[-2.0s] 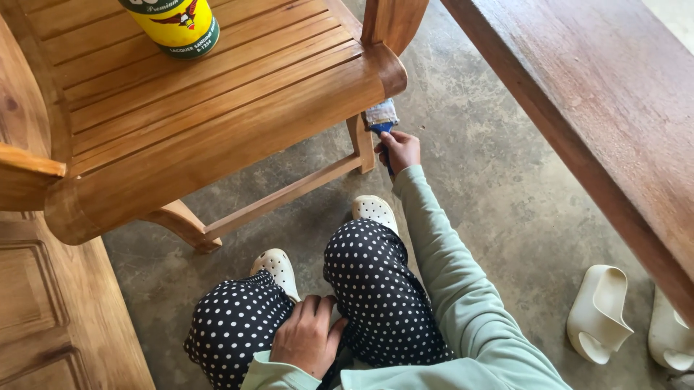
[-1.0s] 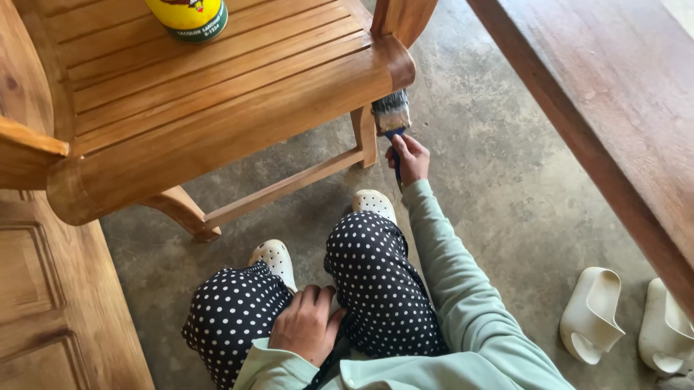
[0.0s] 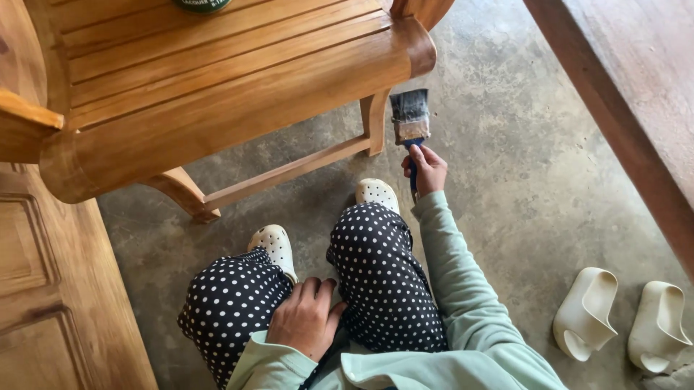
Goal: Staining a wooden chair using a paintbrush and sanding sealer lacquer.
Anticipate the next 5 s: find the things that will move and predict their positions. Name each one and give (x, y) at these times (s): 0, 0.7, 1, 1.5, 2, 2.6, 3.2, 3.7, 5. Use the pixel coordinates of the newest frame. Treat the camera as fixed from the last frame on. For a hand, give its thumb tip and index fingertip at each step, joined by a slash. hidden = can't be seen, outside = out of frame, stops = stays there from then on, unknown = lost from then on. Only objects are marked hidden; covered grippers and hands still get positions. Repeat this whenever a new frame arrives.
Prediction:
blue-handled paintbrush: (412, 139) (381, 137) (382, 153) (414, 177) (381, 173) (241, 153) (287, 235) (284, 236) outside
yellow and green lacquer can: (202, 3) (202, 3) (202, 3) (202, 3) (202, 3) (202, 3) (202, 3) outside (386, 269)
left hand: (344, 307)/(332, 289) (344, 306)/(331, 290) (344, 304)/(332, 289) (346, 304)/(334, 292) (377, 281)/(388, 262) (277, 214)/(272, 201) (285, 280)/(261, 274) (290, 278)/(264, 269) outside
right hand: (415, 147)/(408, 145) (385, 139)/(382, 143) (386, 156)/(384, 163) (418, 189)/(414, 180) (395, 193)/(379, 179) (339, 153)/(304, 148) (240, 15)/outside outside (355, 227)/(419, 142)

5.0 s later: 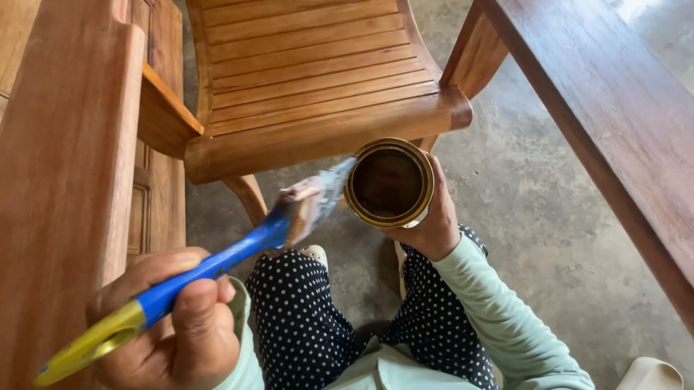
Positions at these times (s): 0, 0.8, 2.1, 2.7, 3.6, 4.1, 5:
blue-handled paintbrush: (260, 236) (374, 223) (292, 228) (324, 223) (362, 206) (362, 206) (353, 212)
yellow and green lacquer can: (389, 184) (381, 215) (352, 217) (363, 232) (361, 221) stops
left hand: (196, 282)/(176, 267) (375, 246)/(360, 225) (283, 231)/(273, 225) (322, 220)/(313, 215) (366, 201)/(357, 196) (367, 203)/(360, 198) (358, 214)/(352, 208)
right hand: (377, 221)/(430, 150) (367, 246)/(404, 170) (344, 237)/(367, 203) (358, 254)/(377, 221) (417, 258)/(416, 227) (415, 252)/(416, 223) (417, 251)/(419, 223)

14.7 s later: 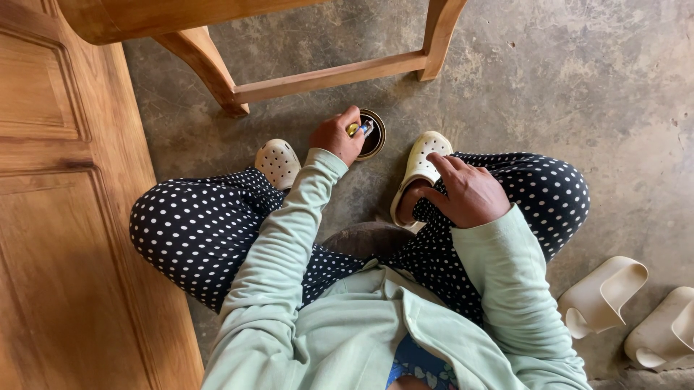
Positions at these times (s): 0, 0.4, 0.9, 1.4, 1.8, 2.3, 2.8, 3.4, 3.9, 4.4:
blue-handled paintbrush: (362, 129) (366, 136) (361, 132) (357, 127) (353, 125) (350, 127) (351, 127) (347, 128) (358, 166) (376, 155)
left hand: (363, 130)/(356, 123) (369, 136)/(369, 124) (365, 132)/(363, 119) (365, 129)/(361, 120) (359, 121)/(352, 120) (351, 118)/(343, 118) (352, 119)/(343, 117) (353, 125)/(346, 124) (369, 193)/(362, 187) (376, 233)/(378, 216)
right hand: (421, 193)/(432, 154) (421, 192)/(431, 154) (421, 191)/(432, 155) (421, 192)/(430, 153) (422, 192)/(430, 154) (421, 194)/(428, 156) (421, 194)/(427, 156) (405, 179)/(398, 159) (365, 161)/(351, 172) (375, 169)/(370, 163)

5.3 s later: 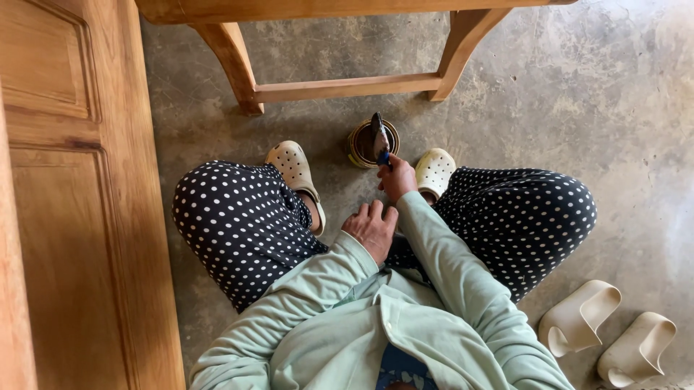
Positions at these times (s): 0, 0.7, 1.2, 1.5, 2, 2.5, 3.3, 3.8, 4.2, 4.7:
blue-handled paintbrush: (383, 154) (381, 156) (383, 152) (389, 146) (390, 170) (396, 179) (405, 175) (602, 172) (513, 128) (499, 76)
left hand: (385, 228)/(388, 214) (385, 229)/(386, 217) (384, 229)/(387, 215) (386, 227)/(388, 217) (384, 249)/(390, 240) (387, 264)/(390, 250) (376, 253)/(379, 229) (339, 217)/(340, 203) (344, 205)/(346, 192) (289, 193)/(289, 181)
right hand: (382, 164)/(380, 157) (380, 165)/(378, 159) (381, 163)/(379, 155) (386, 159)/(391, 142) (394, 182)/(394, 178) (398, 192)/(400, 189) (411, 189)/(416, 184) (584, 199)/(611, 175) (508, 141)/(512, 132) (497, 89)/(500, 77)

